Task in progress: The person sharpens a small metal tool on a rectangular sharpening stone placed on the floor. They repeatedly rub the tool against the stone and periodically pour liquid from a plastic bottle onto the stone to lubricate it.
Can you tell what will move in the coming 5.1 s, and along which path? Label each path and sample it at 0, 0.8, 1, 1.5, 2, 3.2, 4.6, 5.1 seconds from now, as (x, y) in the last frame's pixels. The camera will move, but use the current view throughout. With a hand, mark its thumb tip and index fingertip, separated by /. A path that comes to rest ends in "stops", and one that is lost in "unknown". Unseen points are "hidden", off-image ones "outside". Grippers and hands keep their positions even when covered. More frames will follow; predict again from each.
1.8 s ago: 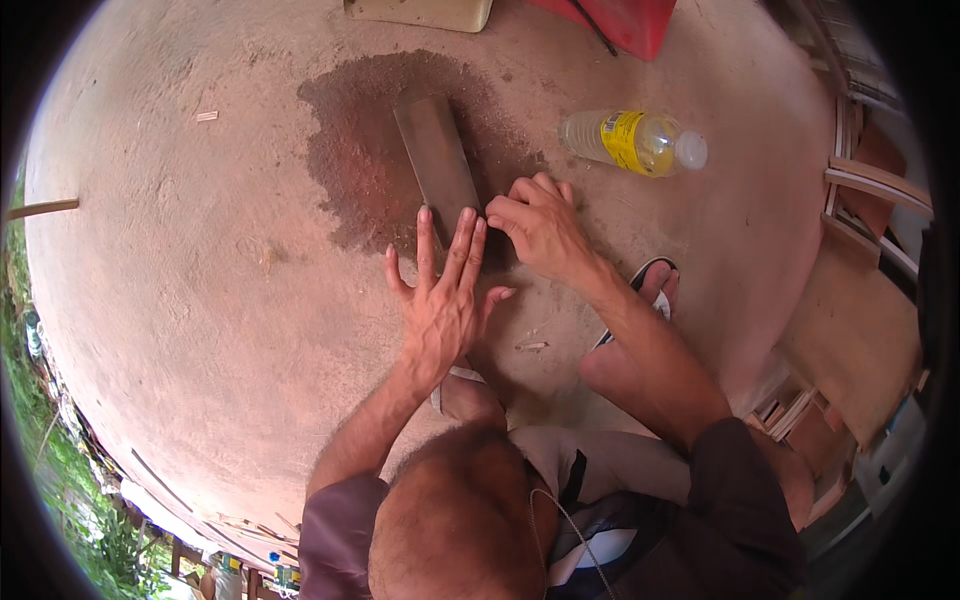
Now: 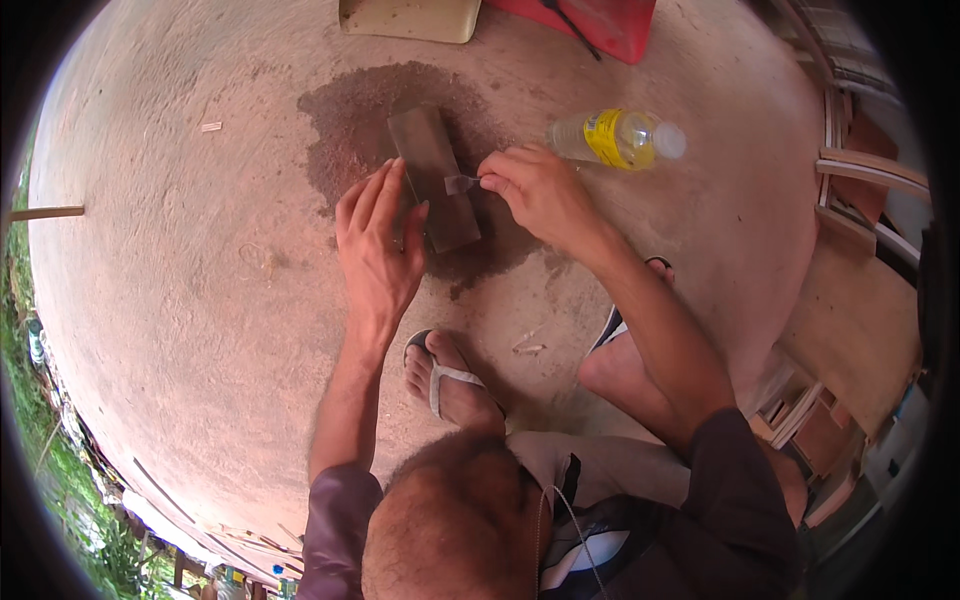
clear plastic bottle with yellow label: (617, 138) (617, 138) (617, 138) (617, 138) (617, 138) (541, 79) (386, 280) (289, 271)
small metal chisel with dark shank: (480, 181) (470, 165) (481, 223) (469, 155) (491, 233) (497, 237) (473, 205) (462, 178)
left hand: (416, 205)/(399, 161) (497, 238)/(459, 176) (500, 269)/(467, 209) (502, 238)/(463, 177) (506, 280)/(471, 218) (578, 126)/(539, 58) (429, 299)/(377, 254) (330, 264)/(263, 245)
right hand: (485, 180)/(489, 175) (481, 177)/(484, 175) (489, 214)/(493, 215) (483, 174)/(485, 171) (493, 217)/(498, 217) (500, 229)/(488, 241) (471, 199)/(483, 195) (458, 181)/(473, 174)

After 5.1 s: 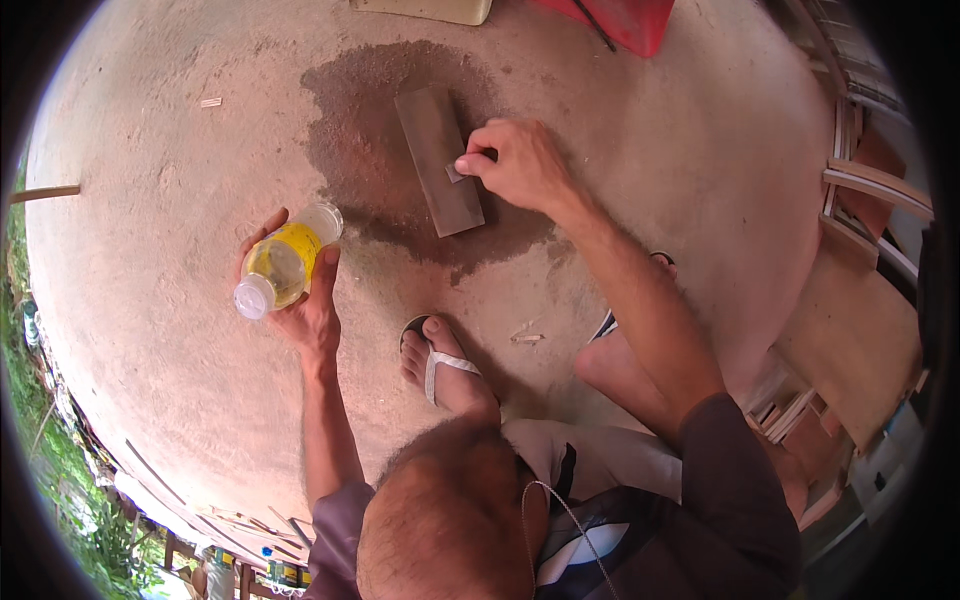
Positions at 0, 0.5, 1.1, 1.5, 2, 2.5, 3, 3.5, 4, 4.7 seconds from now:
small metal chisel with dark shank: (470, 168) (469, 164) (485, 192) (476, 147) (484, 203) (477, 156) (474, 154) (485, 210) (478, 167) (480, 213)
left hand: (332, 252)/(262, 230) (385, 285)/(337, 290) (514, 252)/(472, 192) (511, 228)/(464, 162) (517, 253)/(470, 189) (514, 228)/(463, 164) (512, 232)/(466, 167) (513, 264)/(473, 202) (462, 170)/(462, 150) (431, 163)/(437, 172)
right hand: (465, 171)/(481, 165) (465, 160)/(483, 160) (487, 193)/(494, 192) (484, 166)/(487, 166) (489, 193)/(492, 191) (483, 168)/(483, 165) (482, 163)/(482, 156) (492, 200)/(492, 197) (495, 180)/(488, 164) (494, 224)/(483, 209)

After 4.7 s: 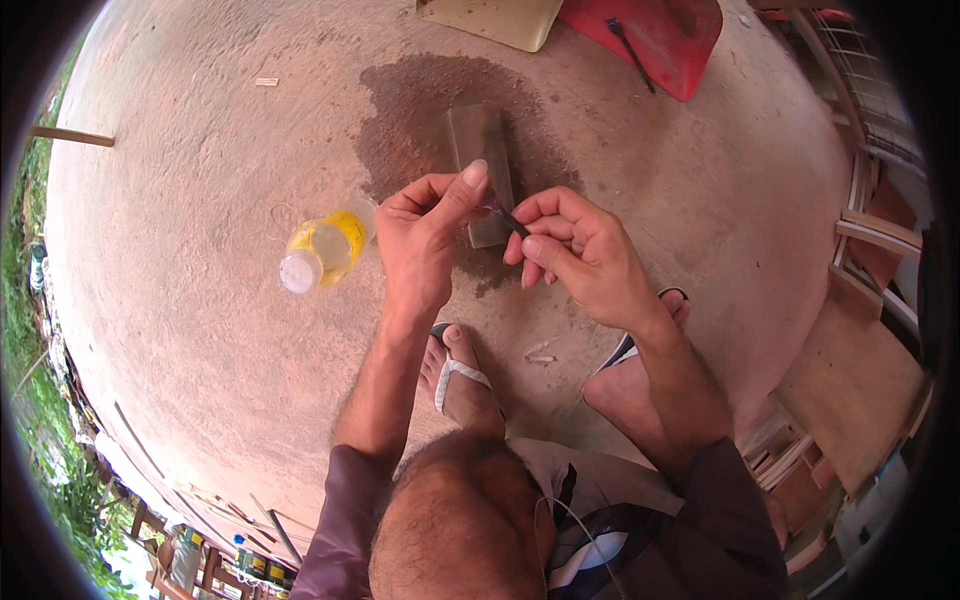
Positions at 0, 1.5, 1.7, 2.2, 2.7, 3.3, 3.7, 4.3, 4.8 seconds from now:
small metal chisel with dark shank: (518, 226) (532, 244) (535, 244) (535, 245) (540, 244) (536, 224) (522, 221) (521, 216) (502, 251)
left hand: (478, 172)/(480, 183) (479, 194)/(463, 175) (492, 206)/(476, 184) (484, 206)/(473, 185) (483, 202)/(468, 179) (462, 198)/(448, 180) (483, 230)/(475, 211) (488, 223)/(476, 206) (488, 230)/(483, 215)
right hand: (530, 238)/(521, 223) (549, 256)/(539, 245) (550, 256)/(540, 244) (551, 255)/(542, 244) (558, 255)/(546, 242) (541, 228)/(538, 226) (530, 223)/(527, 227) (533, 225)/(527, 214) (511, 250)/(501, 243)

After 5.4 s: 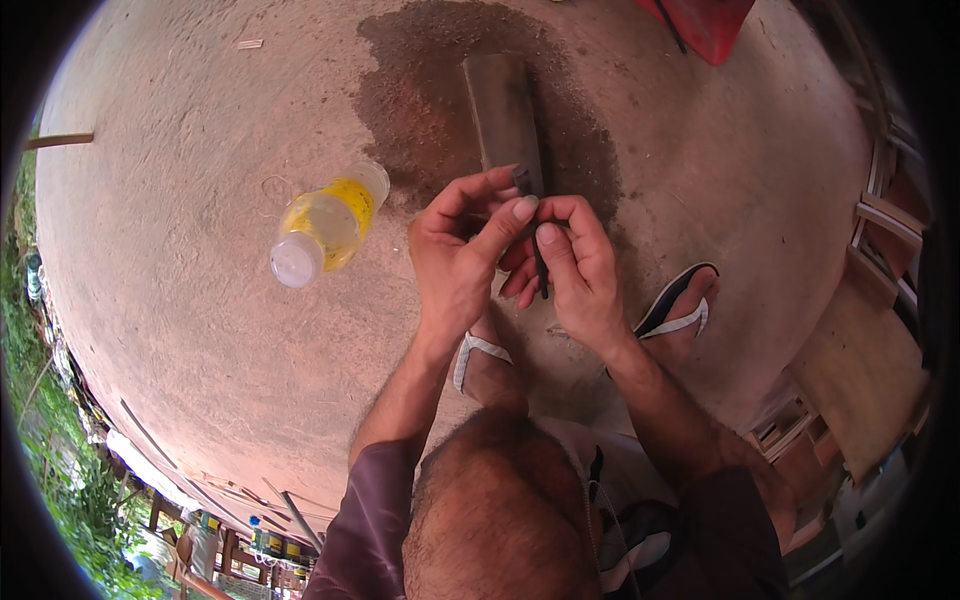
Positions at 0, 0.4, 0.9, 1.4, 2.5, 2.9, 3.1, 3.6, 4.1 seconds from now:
small metal chisel with dark shank: (534, 232) (537, 237) (533, 218) (527, 175) (509, 101) (510, 113) (509, 166) (512, 216) (513, 169)
left hand: (524, 203)/(509, 176) (528, 206)/(509, 175) (519, 193)/(505, 171) (490, 197)/(496, 158) (504, 167)/(504, 105) (509, 174)/(507, 113) (507, 204)/(503, 142) (499, 244)/(502, 185) (497, 209)/(505, 154)
right hand: (546, 222)/(526, 218) (549, 224)/(526, 221) (542, 222)/(535, 208) (524, 208)/(530, 170) (503, 152)/(511, 123) (508, 167)/(513, 134) (504, 192)/(509, 160) (504, 224)/(509, 196) (503, 193)/(508, 162)

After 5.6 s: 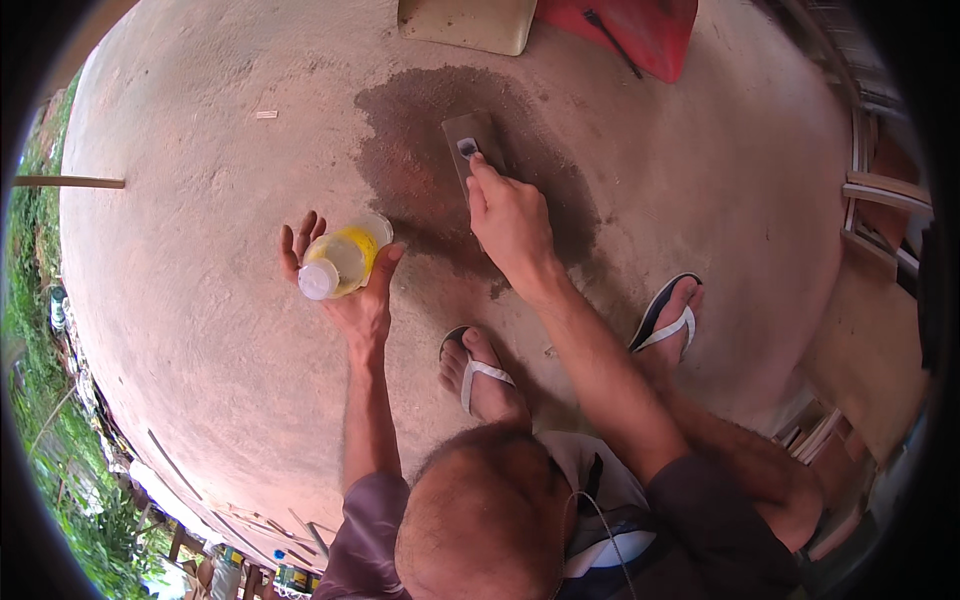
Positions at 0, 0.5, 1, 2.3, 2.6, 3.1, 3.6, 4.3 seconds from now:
clear plastic bottle with yellow label: (345, 256) (345, 263) (350, 262) (440, 331) (432, 329) (444, 323) (434, 330) (439, 324)
small metal chisel with dark shank: (474, 157) (473, 150) (509, 227) (474, 156) (486, 208) (474, 140) (505, 240) (491, 211)
left hand: (397, 244)/(291, 227) (397, 234)/(324, 224) (397, 234)/(334, 226) (471, 360)/(454, 328) (469, 359)/(452, 325) (476, 361)/(457, 322) (469, 362)/(453, 328) (475, 356)/(453, 320)
right hand: (470, 178)/(472, 149) (481, 189)/(471, 146) (506, 254)/(501, 211) (494, 208)/(480, 160) (496, 237)/(487, 188) (492, 202)/(476, 154) (505, 248)/(490, 203) (496, 240)/(488, 196)

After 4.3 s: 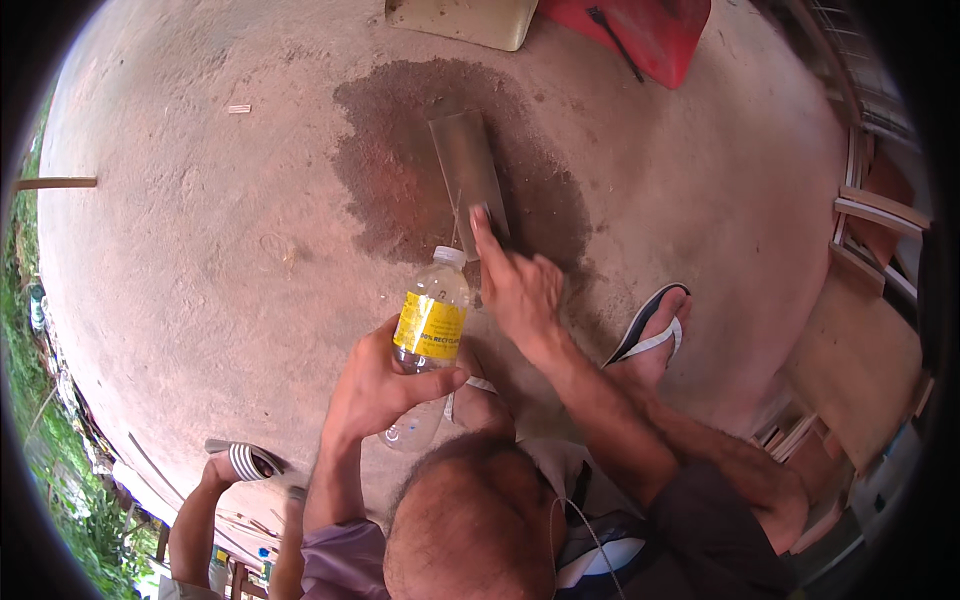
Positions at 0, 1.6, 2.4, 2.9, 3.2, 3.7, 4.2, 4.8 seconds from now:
clear plastic bottle with yellow label: (426, 340) (425, 345) (263, 268) (285, 253) (279, 258) stops
small metal chisel with dark shank: (480, 214) (488, 243) (474, 207) (489, 108) (543, 227) (516, 244) stops
left hand: (464, 373)/(438, 330) (458, 377)/(441, 338) (337, 251)/(286, 224) (339, 227)/(277, 216) (400, 290)/(350, 279) (505, 202)/(504, 221) (448, 183)/(476, 205) (432, 181)/(439, 189)
right hand: (484, 244)/(478, 199) (486, 272)/(482, 229) (481, 241)/(475, 193) (485, 167)/(494, 117) (555, 206)/(518, 217) (528, 245)/(505, 252) (530, 250)/(511, 254) (523, 247)/(506, 253)

